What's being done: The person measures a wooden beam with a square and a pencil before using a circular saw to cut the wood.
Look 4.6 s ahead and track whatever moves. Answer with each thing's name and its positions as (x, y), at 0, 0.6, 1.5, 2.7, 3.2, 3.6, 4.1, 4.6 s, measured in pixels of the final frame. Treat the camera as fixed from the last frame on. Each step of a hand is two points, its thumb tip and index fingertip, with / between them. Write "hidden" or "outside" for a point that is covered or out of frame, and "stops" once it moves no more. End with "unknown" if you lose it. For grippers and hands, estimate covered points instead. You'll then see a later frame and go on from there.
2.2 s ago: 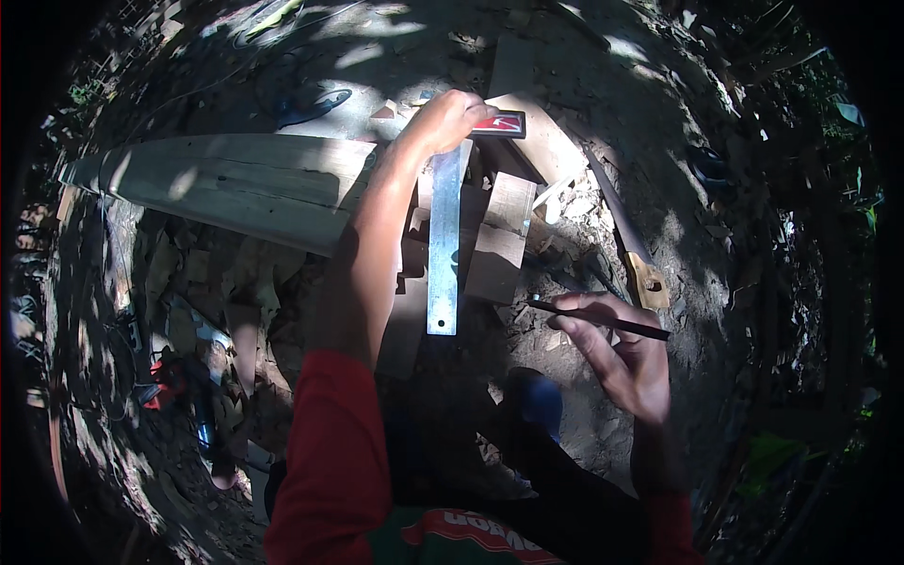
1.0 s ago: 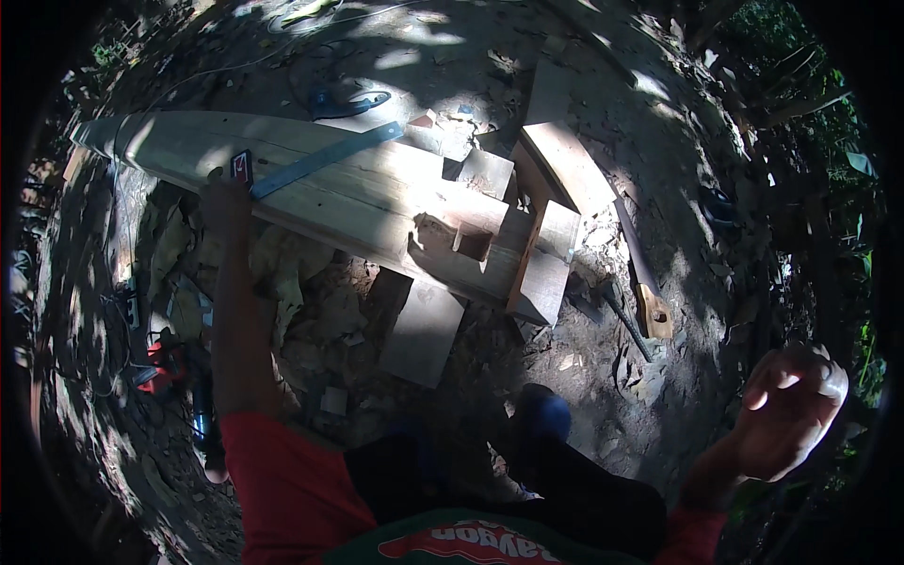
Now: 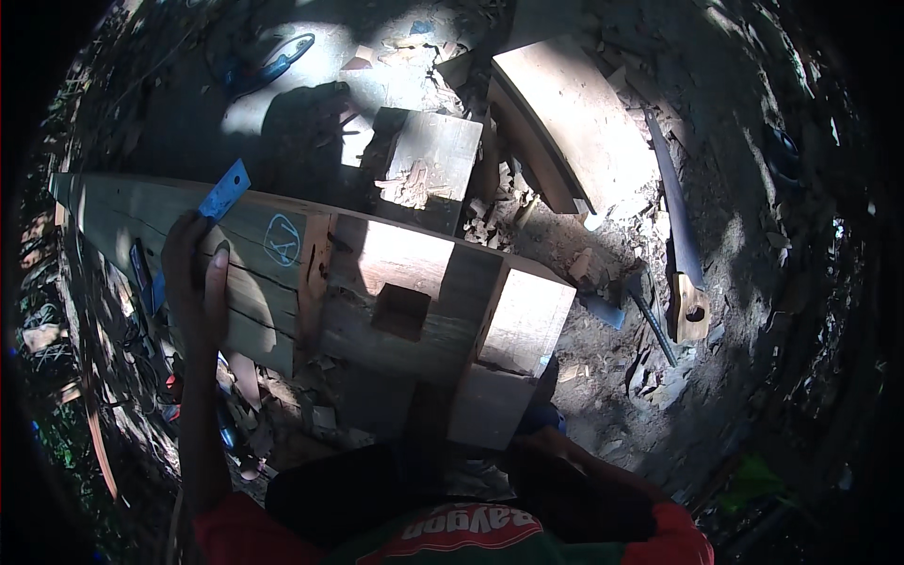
orange circular saw: hidden outside (317, 541) outside outside hidden outside outside
left hand: (215, 255)/(199, 219) (296, 348)/(270, 330) (367, 521)/(370, 507) (166, 551)/(190, 537) unknown
right hand: (520, 438)/(521, 443) (543, 419)/(547, 422) (296, 482)/(312, 472) outside/(172, 544) outside outside/(740, 536) (776, 465)/(768, 447) outside/(548, 542)

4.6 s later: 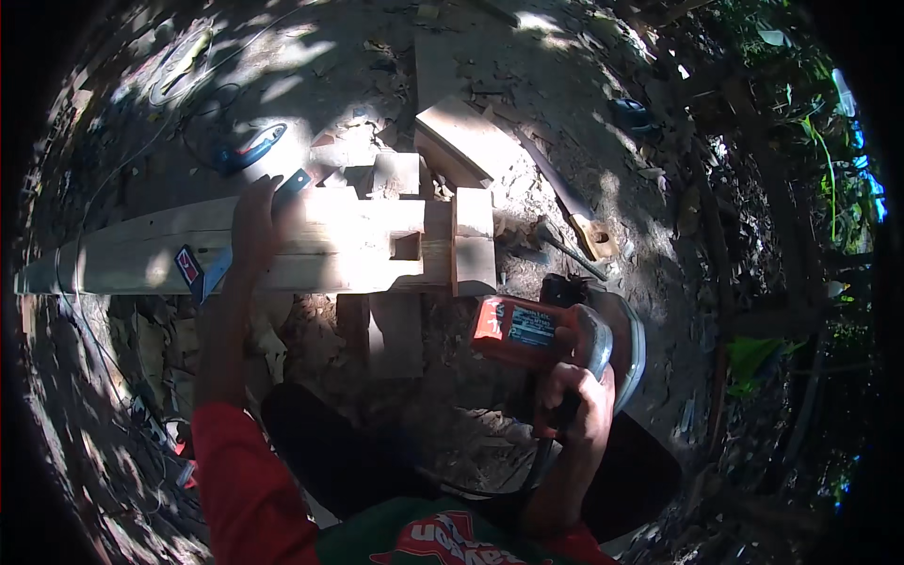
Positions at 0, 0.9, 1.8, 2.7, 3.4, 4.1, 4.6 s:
orange circular saw: (565, 343) (446, 337) (436, 343) (438, 348) (436, 347) (432, 340) (430, 334)
right hand: (567, 370)/(561, 332) (464, 402)/(477, 383) (464, 400)/(473, 391) (467, 405)/(476, 396) (468, 395)/(472, 398) (464, 393)/(475, 381) (466, 381)/(469, 390)

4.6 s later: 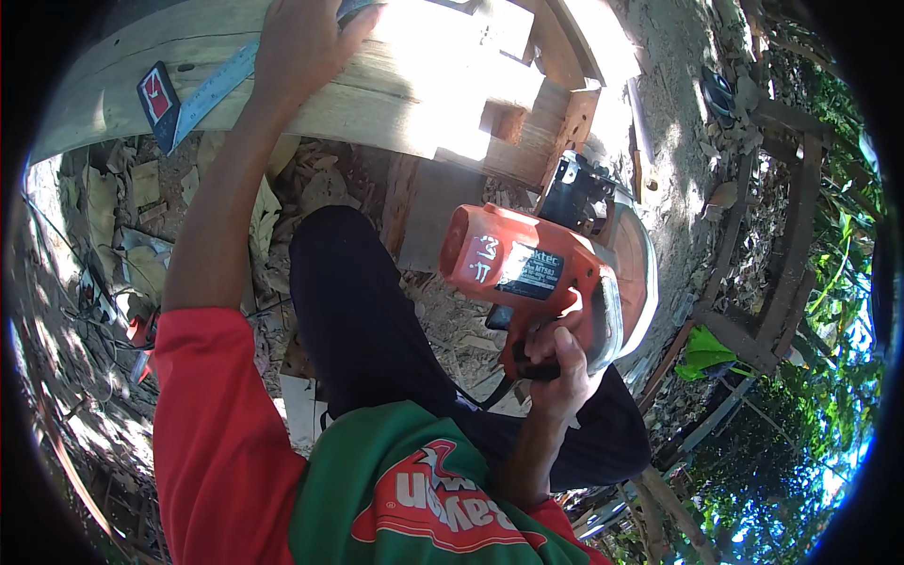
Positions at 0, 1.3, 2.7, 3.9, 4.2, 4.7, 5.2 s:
orange circular saw: (557, 271) (567, 247) (571, 245) (588, 203) (592, 190) (665, 182) (679, 269)
left hand: (373, 11)/outside (370, 13)/outside (378, 6)/outside (368, 7)/outside (365, 10)/outside (372, 14)/outside outside
right hand: (566, 332)/(557, 336) (574, 314)/(571, 303) (575, 309)/(577, 283) (604, 248)/(608, 219) (599, 237)/(609, 209) (678, 211)/(669, 193) (675, 280)/(670, 273)

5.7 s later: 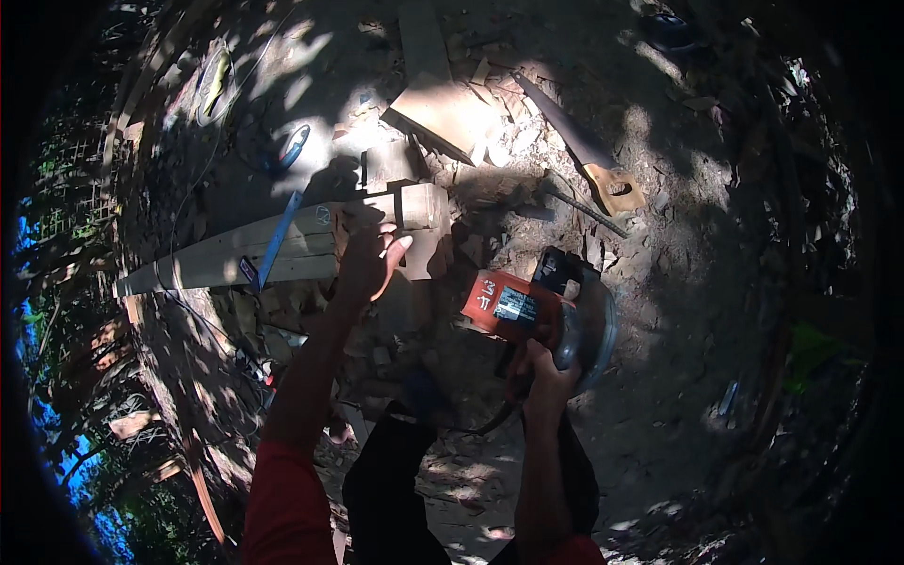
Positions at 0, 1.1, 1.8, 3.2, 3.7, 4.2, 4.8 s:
orange circular saw: (544, 314) (179, 369) (105, 293) (404, 159) (404, 158) (394, 141) (401, 147)
left hand: (409, 254)/(400, 251) (339, 459)/(331, 451) (452, 405)/(447, 424) (453, 172)/(452, 178) (642, 160)/(639, 186) (588, 160)/(584, 157) (460, 157)/(451, 171)
right hand: (534, 343)/(541, 335) (179, 388)/(182, 366) (93, 263)/(100, 261) (406, 133)/(382, 160) (405, 163)/(398, 155) (390, 130)/(388, 140) (394, 114)/(390, 126)

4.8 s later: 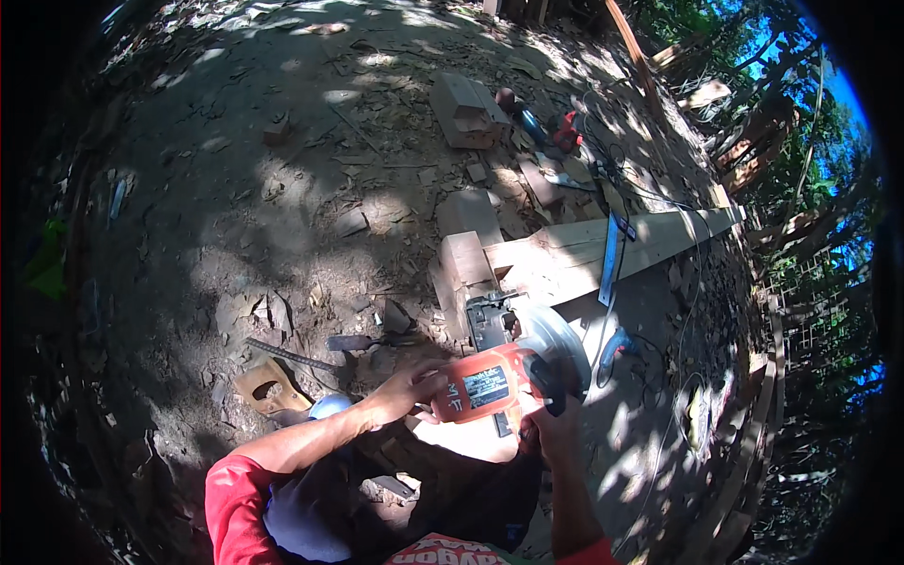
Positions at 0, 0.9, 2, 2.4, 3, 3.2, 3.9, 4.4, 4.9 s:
orange circular saw: (508, 374) (485, 342) (466, 333) (429, 327) (449, 336) (452, 338) (483, 339) stops
left hand: (443, 378)/(446, 365) (435, 363)/(428, 339) (399, 341)/(393, 322) (360, 336)/(352, 320) (370, 343)/(367, 335) (375, 349)/(370, 343) (441, 365)/(425, 340) stops
right hand: (526, 408)/(526, 395) (501, 372)/(504, 361) (447, 364)/(462, 356) (428, 363)/(449, 354) (455, 378)/(466, 364) (454, 385)/(462, 367) (502, 374)/(510, 354) (505, 370)/(509, 362) (501, 366)/(505, 367)

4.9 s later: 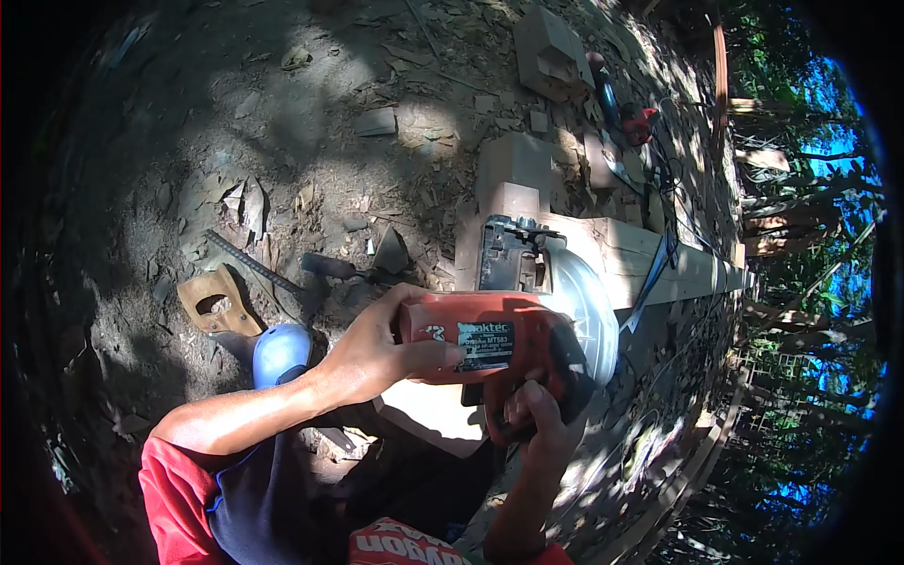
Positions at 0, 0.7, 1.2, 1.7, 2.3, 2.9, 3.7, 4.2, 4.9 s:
orange circular saw: (516, 332) (515, 333) (515, 332) (514, 329) (515, 327) (516, 326) (515, 320) (516, 314) (516, 300)
left hand: (451, 357)/(433, 303) (453, 358)/(430, 308) (451, 357)/(429, 310) (450, 352)/(430, 306) (454, 352)/(430, 303) (454, 353)/(430, 303) (450, 344)/(433, 293) (450, 339)/(432, 289) (453, 322)/(434, 273)
right hand: (530, 383)/(530, 382) (528, 387)/(534, 374) (529, 387)/(530, 381) (530, 382)/(530, 381) (529, 383)/(532, 377) (528, 385)/(532, 374) (529, 375)/(535, 366) (532, 366)/(530, 369) (534, 352)/(531, 360)

